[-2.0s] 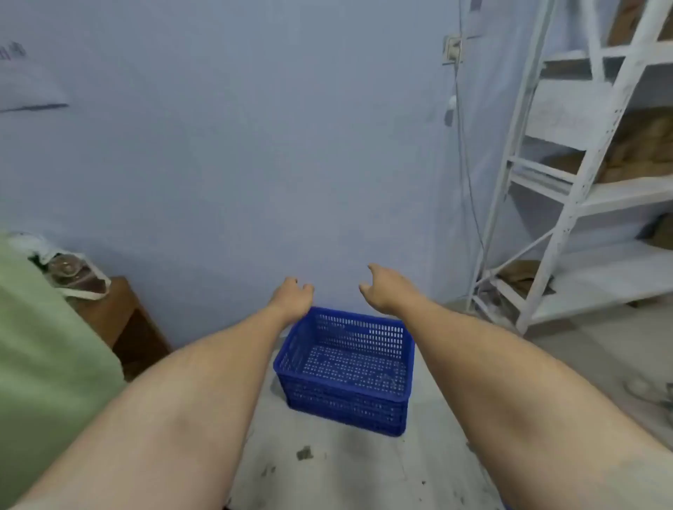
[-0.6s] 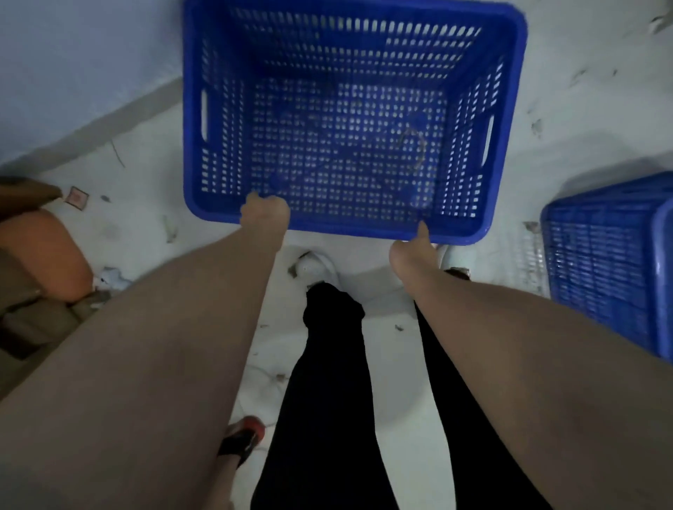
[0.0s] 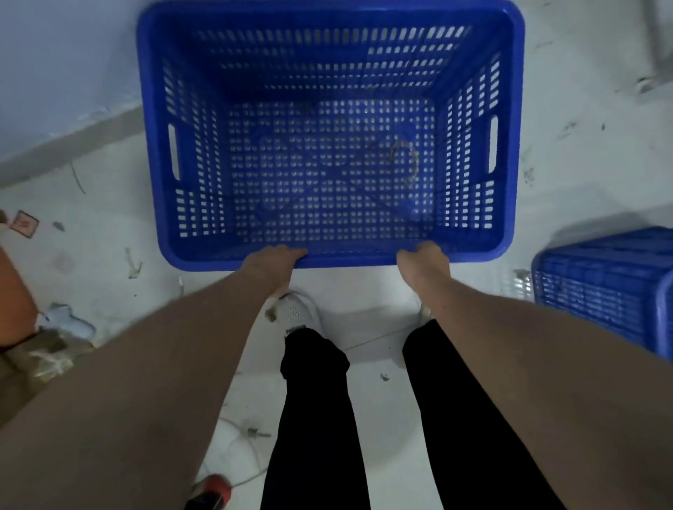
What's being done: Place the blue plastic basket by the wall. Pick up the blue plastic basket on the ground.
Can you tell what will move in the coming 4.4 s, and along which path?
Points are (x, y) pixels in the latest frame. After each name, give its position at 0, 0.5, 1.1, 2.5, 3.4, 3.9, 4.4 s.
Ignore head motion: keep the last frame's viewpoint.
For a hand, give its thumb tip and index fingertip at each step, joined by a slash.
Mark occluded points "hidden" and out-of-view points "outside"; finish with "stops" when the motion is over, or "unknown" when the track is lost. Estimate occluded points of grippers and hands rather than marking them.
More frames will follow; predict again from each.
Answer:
blue plastic basket: (332, 149) (332, 120) (575, 188) stops
blue plastic basket: (615, 286) (615, 286) (615, 286) (615, 286) (615, 286) (651, 339) outside
left hand: (280, 277)/(304, 246) (313, 244)/(322, 220) (444, 151)/(429, 172) unknown
right hand: (406, 255)/(415, 249) (446, 180)/(455, 164) (635, 153)/(593, 167) unknown

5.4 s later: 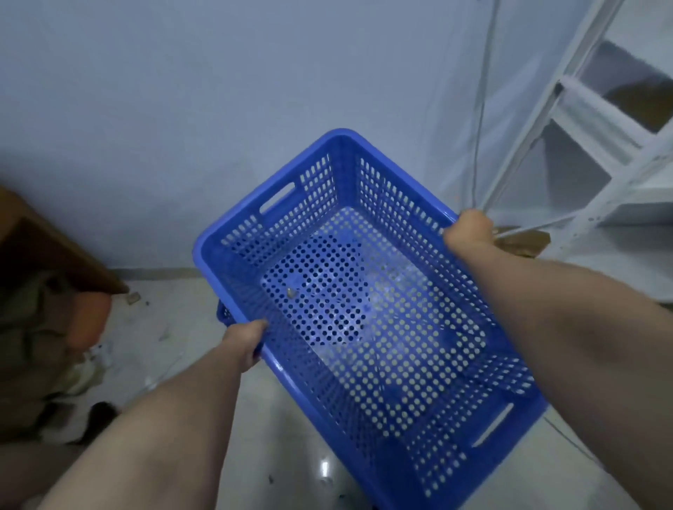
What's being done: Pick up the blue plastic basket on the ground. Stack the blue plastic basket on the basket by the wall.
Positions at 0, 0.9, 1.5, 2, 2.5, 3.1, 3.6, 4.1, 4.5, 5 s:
blue plastic basket: (370, 315) (291, 232) (286, 242) (287, 245) (289, 246) (290, 245) (292, 239) stops
left hand: (270, 326)/(265, 329) (256, 270)/(255, 283) (254, 280)/(253, 289) (259, 273)/(260, 280) (221, 267)/(205, 254) (203, 251)/(199, 243) (206, 254)/(200, 239) (209, 267)/(193, 238) (209, 266)/(191, 241) (204, 268)/(187, 256)
right hand: (456, 232)/(462, 228) (325, 156)/(322, 155) (302, 177)/(302, 177) (300, 209)/(300, 207) (340, 240)/(343, 243) (356, 244)/(363, 244) (367, 229)/(369, 216) (371, 236)/(377, 214) stops

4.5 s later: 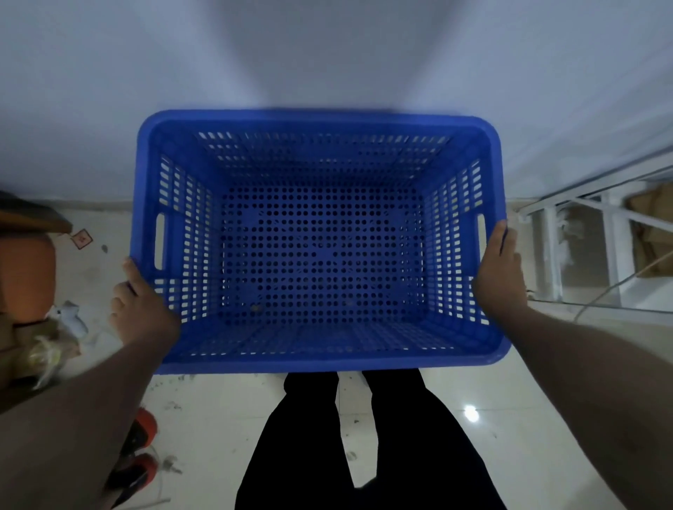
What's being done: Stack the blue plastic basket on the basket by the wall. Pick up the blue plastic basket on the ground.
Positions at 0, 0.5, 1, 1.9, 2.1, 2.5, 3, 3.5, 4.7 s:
left hand: (173, 315)/(125, 268) (164, 323)/(125, 301) (160, 325)/(122, 300) (210, 275)/(194, 260) (245, 260)/(246, 287) (420, 282)/(404, 310) outside outside outside
right hand: (484, 276)/(504, 226) (484, 266)/(505, 214) (479, 257)/(505, 206) (421, 256)/(416, 246) (432, 243)/(420, 244) (640, 448)/(609, 411) outside outside outside

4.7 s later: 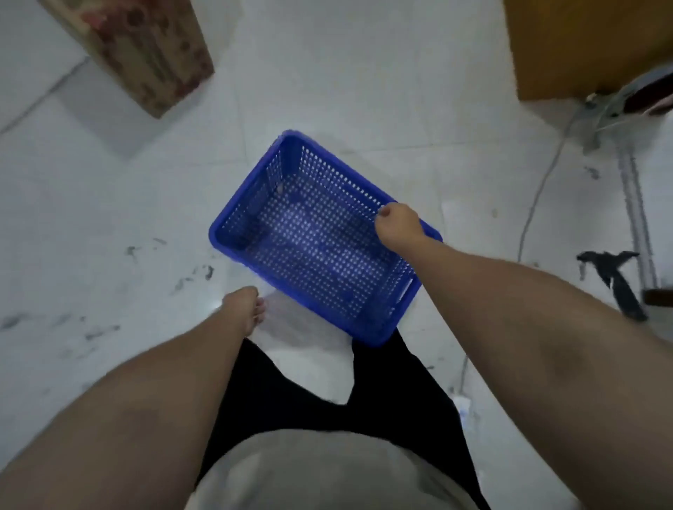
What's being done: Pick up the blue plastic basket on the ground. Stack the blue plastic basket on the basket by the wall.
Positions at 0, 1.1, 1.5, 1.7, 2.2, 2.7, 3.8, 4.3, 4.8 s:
blue plastic basket: (321, 238) (310, 259) (254, 293) (165, 329) outside outside hidden hidden hidden
left hand: (254, 301)/(258, 299) (275, 309)/(266, 311) (130, 387)/(118, 391) outside unknown
right hand: (380, 221)/(377, 225) (370, 210)/(369, 208) (309, 210)/(307, 212) (183, 225)/(187, 232) outside unknown

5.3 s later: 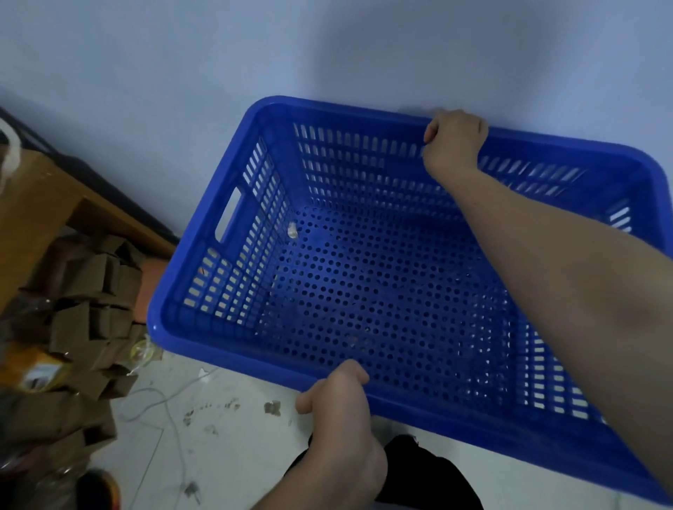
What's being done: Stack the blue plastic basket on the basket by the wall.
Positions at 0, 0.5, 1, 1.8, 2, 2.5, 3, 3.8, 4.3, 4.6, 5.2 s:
blue plastic basket: (400, 289) (401, 295) (396, 285) (383, 285) (382, 282) (388, 288) (386, 289) (388, 293) (381, 289) (383, 287) (385, 281)
left hand: (368, 375)/(344, 374) (287, 358)/(262, 349) (261, 219)/(242, 185) (239, 210)/(226, 155) (240, 197)/(222, 161) (240, 199)/(224, 169) (235, 200)/(219, 154) (233, 195)/(218, 146) (230, 190)/(221, 155) (231, 188)/(224, 156) (232, 191)/(228, 157)
right hand: (447, 146)/(427, 141) (430, 166)/(423, 158) (515, 213)/(528, 194) (591, 277)/(616, 269) (593, 269)/(616, 254) (581, 272)/(607, 270) (582, 262)/(587, 264) (585, 271)/(606, 278) (570, 260)/(589, 269) (582, 249)/(587, 257) (571, 242)/(578, 255)

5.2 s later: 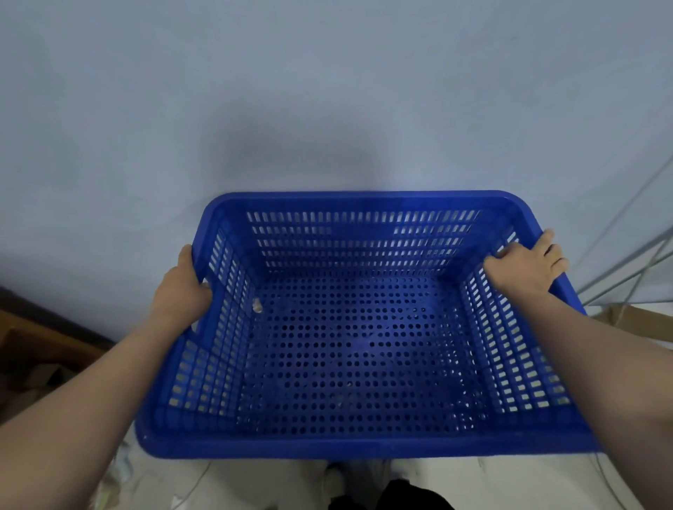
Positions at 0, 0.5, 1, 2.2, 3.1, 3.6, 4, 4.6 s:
blue plastic basket: (364, 330) (364, 329) (363, 325) (368, 325) (339, 330) (358, 324) (348, 327) (365, 325)
left hand: (206, 284)/(196, 254) (206, 283)/(202, 263) (201, 287)/(193, 264) (210, 284)/(198, 254) (184, 279)/(180, 260) (205, 277)/(187, 265) (191, 282)/(169, 271) (209, 275)/(197, 274)
right hand: (491, 262)/(500, 271) (519, 275)/(534, 276) (509, 266)/(522, 268) (528, 262)/(540, 262) (495, 262)/(517, 263) (518, 256)/(532, 256) (496, 260)/(514, 258) (526, 251)/(531, 252)

